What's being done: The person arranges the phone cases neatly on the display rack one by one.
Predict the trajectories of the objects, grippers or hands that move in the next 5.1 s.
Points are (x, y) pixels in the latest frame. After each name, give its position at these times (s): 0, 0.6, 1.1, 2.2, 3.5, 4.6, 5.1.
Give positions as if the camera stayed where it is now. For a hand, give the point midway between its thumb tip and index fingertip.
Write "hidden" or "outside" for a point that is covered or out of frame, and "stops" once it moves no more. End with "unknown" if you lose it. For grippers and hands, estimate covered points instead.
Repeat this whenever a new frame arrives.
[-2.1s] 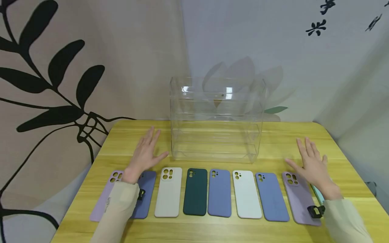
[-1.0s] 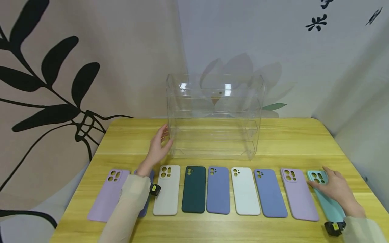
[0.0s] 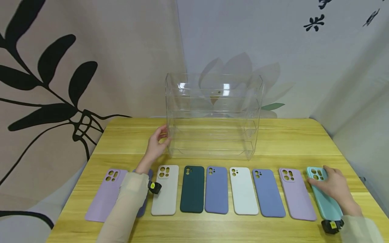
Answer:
turquoise phone case: (325, 194) (322, 181) (312, 167) (277, 148) (199, 103) (183, 91) (180, 94)
right hand: (314, 172) (313, 159) (305, 146) (269, 129) (194, 85) (179, 75) (175, 77)

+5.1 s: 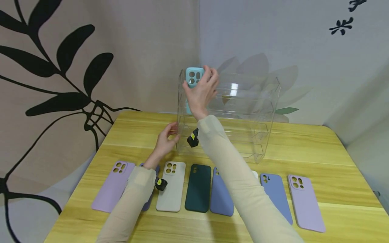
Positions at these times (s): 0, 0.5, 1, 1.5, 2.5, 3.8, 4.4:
right hand: (191, 74) (191, 72) (199, 84) (212, 105) (239, 141) (290, 172) (294, 180)

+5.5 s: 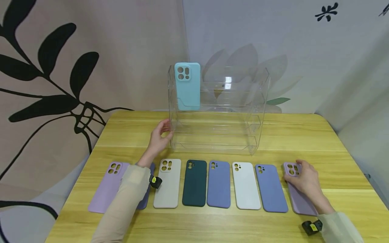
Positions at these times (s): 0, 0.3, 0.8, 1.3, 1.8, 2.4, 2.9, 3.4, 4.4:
lilac phone case: (300, 189) (298, 184) (289, 171) (279, 158) (261, 145) (242, 136) (227, 127) (223, 93) (220, 85)
right hand: (288, 169) (286, 164) (278, 151) (267, 138) (249, 127) (231, 119) (218, 109) (218, 74) (217, 69)

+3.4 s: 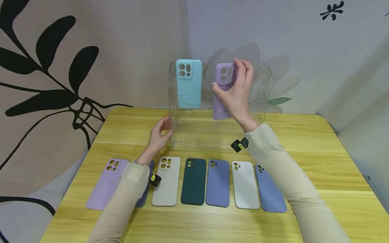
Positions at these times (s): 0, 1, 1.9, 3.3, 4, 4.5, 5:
lilac phone case: (225, 91) (222, 84) stops
right hand: (220, 72) (219, 66) (216, 68) (222, 104) (227, 135) (241, 153) (255, 164)

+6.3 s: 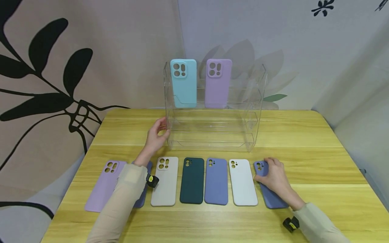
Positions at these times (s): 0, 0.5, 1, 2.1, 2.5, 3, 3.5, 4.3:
blue phone case: (270, 184) (271, 171) (262, 155) (248, 80) (249, 65) (248, 78) (246, 84) (246, 86)
right hand: (258, 167) (259, 153) (252, 137) (244, 60) (249, 45) (248, 61) (244, 68) (243, 69)

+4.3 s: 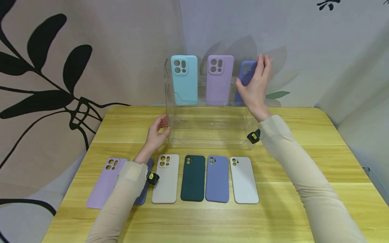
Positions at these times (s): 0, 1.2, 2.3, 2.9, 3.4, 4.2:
white phone case: (244, 180) (244, 180) (244, 180) (244, 180) (246, 181) (245, 170)
right hand: (245, 66) (249, 120) (236, 165) (235, 166) (236, 166) (235, 155)

